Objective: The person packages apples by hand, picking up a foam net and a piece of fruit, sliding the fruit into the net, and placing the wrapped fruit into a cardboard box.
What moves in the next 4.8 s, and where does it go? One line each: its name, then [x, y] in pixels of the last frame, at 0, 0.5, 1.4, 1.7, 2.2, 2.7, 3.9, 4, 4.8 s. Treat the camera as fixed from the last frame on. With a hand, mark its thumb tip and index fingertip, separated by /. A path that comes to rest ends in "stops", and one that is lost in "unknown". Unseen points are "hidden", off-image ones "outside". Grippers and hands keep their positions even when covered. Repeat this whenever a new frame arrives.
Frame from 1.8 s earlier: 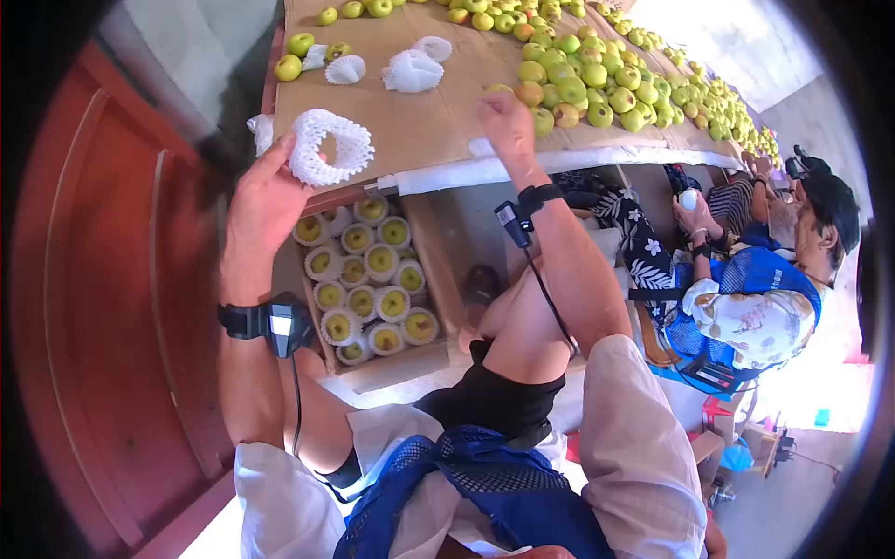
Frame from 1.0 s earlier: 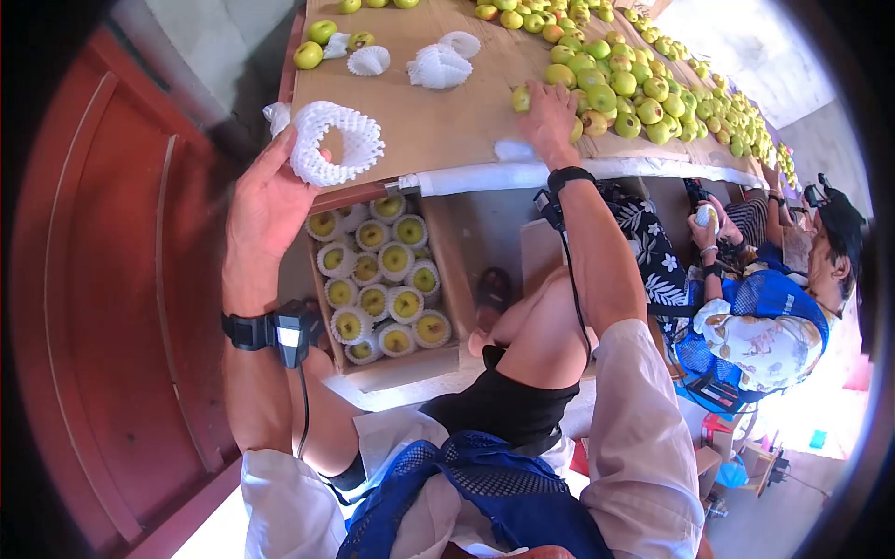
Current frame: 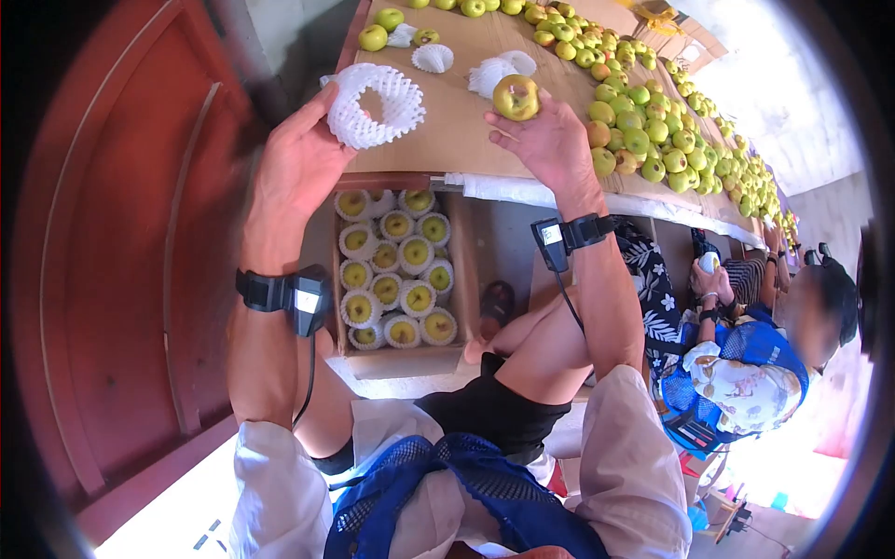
white foam net sleeve: [375, 105] [365, 105] [363, 97] [370, 96] [378, 101] [394, 102] [473, 128] [470, 132] [471, 137]
yellow-green apple with brown blemish: [516, 98] [487, 115] [475, 137] [478, 146] [475, 146] stops
left hand: [326, 90]/[353, 75] [315, 91]/[347, 74] [308, 89]/[335, 71] [318, 86]/[344, 67] [328, 85]/[353, 67] [343, 85]/[372, 69] [446, 108]/[455, 103] [454, 114]/[458, 110] [434, 90]/[448, 97]
right hand: [547, 96]/[511, 87] [499, 107]/[485, 108] [468, 141]/[479, 115] [467, 163]/[480, 122] [473, 168]/[480, 124] [518, 129]/[513, 115] [528, 130]/[496, 138] [518, 128]/[494, 138] [513, 118]/[486, 118]

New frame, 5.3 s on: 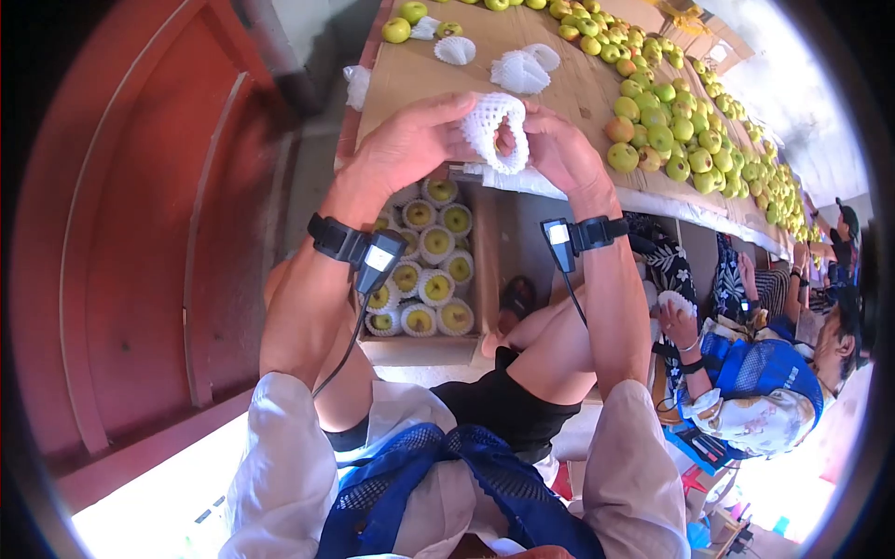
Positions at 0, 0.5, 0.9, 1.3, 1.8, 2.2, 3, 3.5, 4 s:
white foam net sleeve: [496, 133] [510, 131] [507, 135] [496, 147] [499, 142] [493, 141] [460, 164] [432, 208] [403, 242]
yellow-green apple with brown blemish: [494, 135] [494, 135] [494, 135] [488, 140] [491, 133] [488, 130] [458, 147] [436, 183] [421, 211]
left hand: [470, 99]/[494, 88] [478, 109]/[485, 114] [478, 114]/[476, 125] [468, 118]/[458, 124] [464, 116]/[474, 118] [458, 119]/[473, 113] [438, 125]/[451, 128] [413, 180]/[423, 169] [403, 183]/[407, 196]
right hand: [522, 120]/[500, 115] [524, 111]/[515, 114] [519, 117]/[514, 122] [514, 119]/[514, 126] [518, 111]/[513, 118] [519, 106]/[508, 111] [497, 132]/[485, 127] [436, 196]/[445, 162] [407, 241]/[416, 177]

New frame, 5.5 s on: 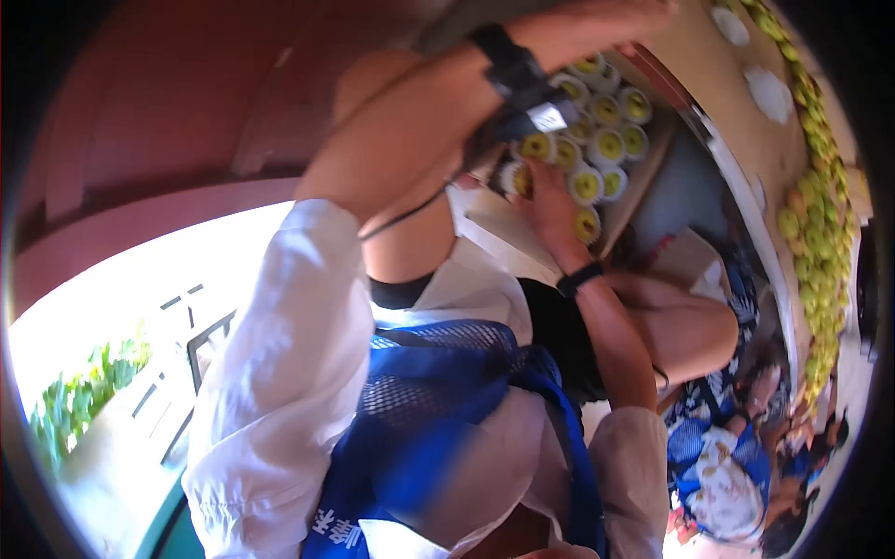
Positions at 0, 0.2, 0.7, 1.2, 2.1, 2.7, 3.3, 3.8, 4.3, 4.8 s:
white foam net sleeve: [730, 25] [730, 25] [730, 25] [730, 25] [730, 25] [730, 18] [759, 24] [759, 73] [760, 78] [757, 80]
left hand: [656, 6]/[641, 17] [657, 7]/[644, 17] [647, 4]/[635, 11] outside outside unknown
right hand: [514, 197]/[527, 161] [511, 195]/[528, 157] [510, 198]/[526, 161] [506, 194]/[516, 160] [743, 90]/[739, 83] [740, 29]/[751, 26] [779, 50]/[767, 44] [790, 116]/[777, 100] [793, 123]/[783, 107] [801, 130]/[795, 116]

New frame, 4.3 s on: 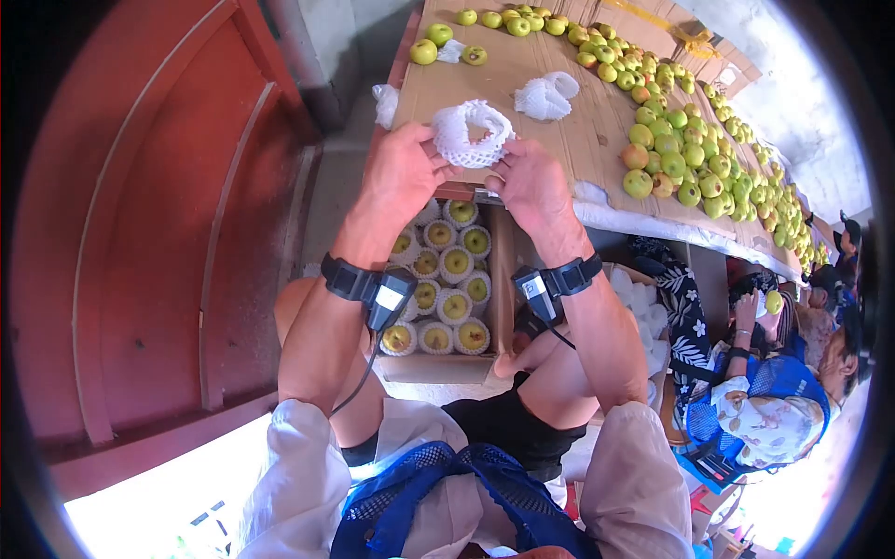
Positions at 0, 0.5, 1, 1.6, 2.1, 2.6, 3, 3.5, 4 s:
white foam net sleeve: [471, 134] [474, 137] [477, 144] [486, 160] [463, 136] [472, 141] [469, 144] [437, 123] [431, 120]
green apple: [638, 184] [638, 184] [638, 184] [638, 184] [638, 184] [638, 184] [639, 181] [587, 141] [514, 161]
left hand: [426, 123]/[448, 120] [429, 133]/[443, 131] [446, 135]/[466, 127] [453, 138]/[472, 135] [439, 120]/[452, 121] [457, 131]/[459, 134] [452, 128]/[456, 134] [408, 110]/[422, 109] [400, 108]/[414, 106]
right hand: [511, 140]/[496, 137] [519, 136]/[509, 131] [516, 145]/[496, 134] [523, 142]/[494, 124] [526, 132]/[515, 128] [566, 136]/[555, 142] [629, 182]/[654, 183] [608, 139]/[581, 138] [510, 175]/[522, 142]

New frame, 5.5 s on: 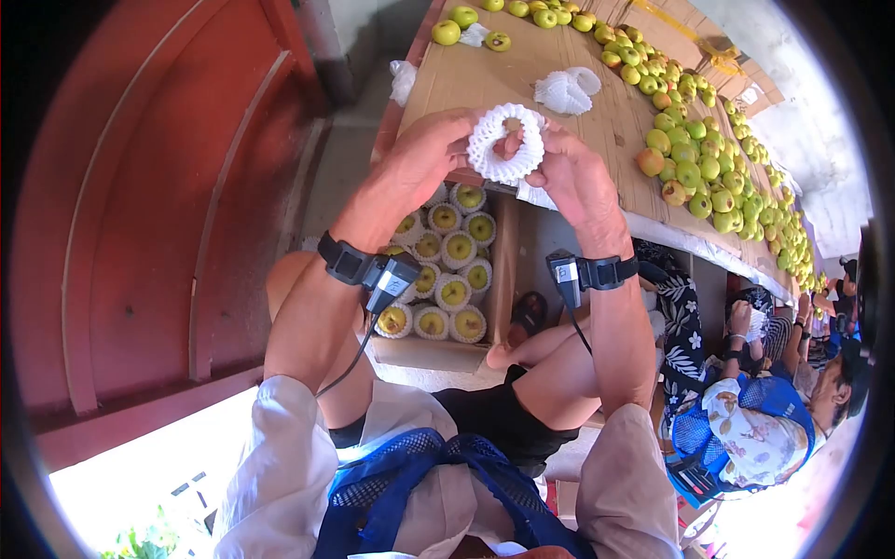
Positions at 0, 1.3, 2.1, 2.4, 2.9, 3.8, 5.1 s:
white foam net sleeve: [505, 143] [532, 138] [536, 141] [533, 146] [529, 152] [538, 144] [543, 134]
green apple: hidden [565, 153] [565, 153] [565, 153] [559, 142] [593, 142] [606, 126]
left hand: [477, 109]/[504, 117] [505, 115]/[524, 114] [515, 122]/[521, 124] [512, 124]/[512, 133] [512, 126]/[511, 136] [510, 125]/[517, 128] [511, 117]/[521, 119]
right hand: [545, 133]/[519, 125] [576, 120]/[556, 118] [564, 125]/[554, 131] [554, 126]/[548, 132] [556, 132]/[554, 145] [570, 121]/[568, 133] [595, 109]/[576, 110]

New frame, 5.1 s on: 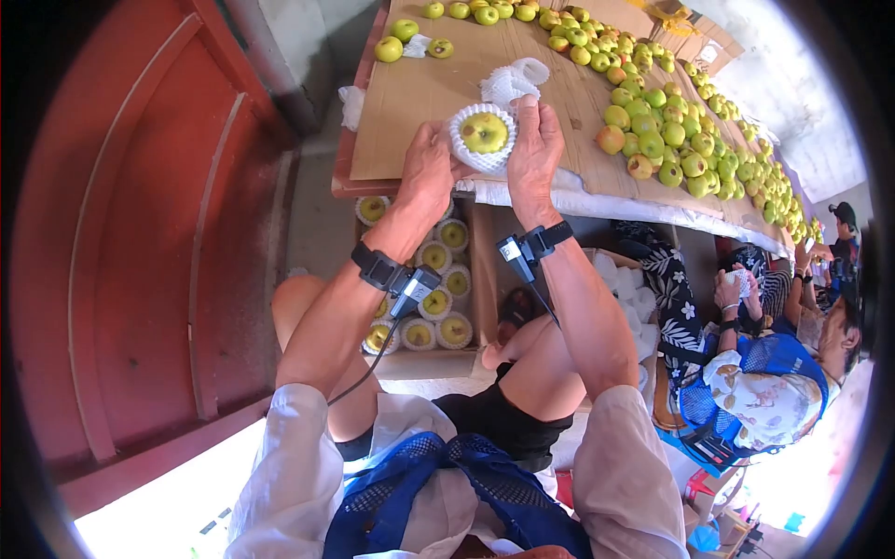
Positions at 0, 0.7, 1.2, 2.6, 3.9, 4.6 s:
white foam net sleeve: [482, 137] [447, 143] [428, 135] [421, 192] [416, 231] hidden
green apple: [482, 133] [423, 146] [406, 141] [411, 245] [378, 244] hidden
left hand: [449, 126]/[460, 125] [406, 114]/[421, 121] [388, 115]/[403, 114] [415, 187]/[406, 166] [303, 151]/[309, 144] [317, 135]/[320, 134]
right hand: [529, 101]/[512, 106] [486, 123]/[474, 122] [415, 170]/[452, 117] [414, 218]/[424, 151] [415, 243]/[421, 209] [408, 211]/[422, 188]

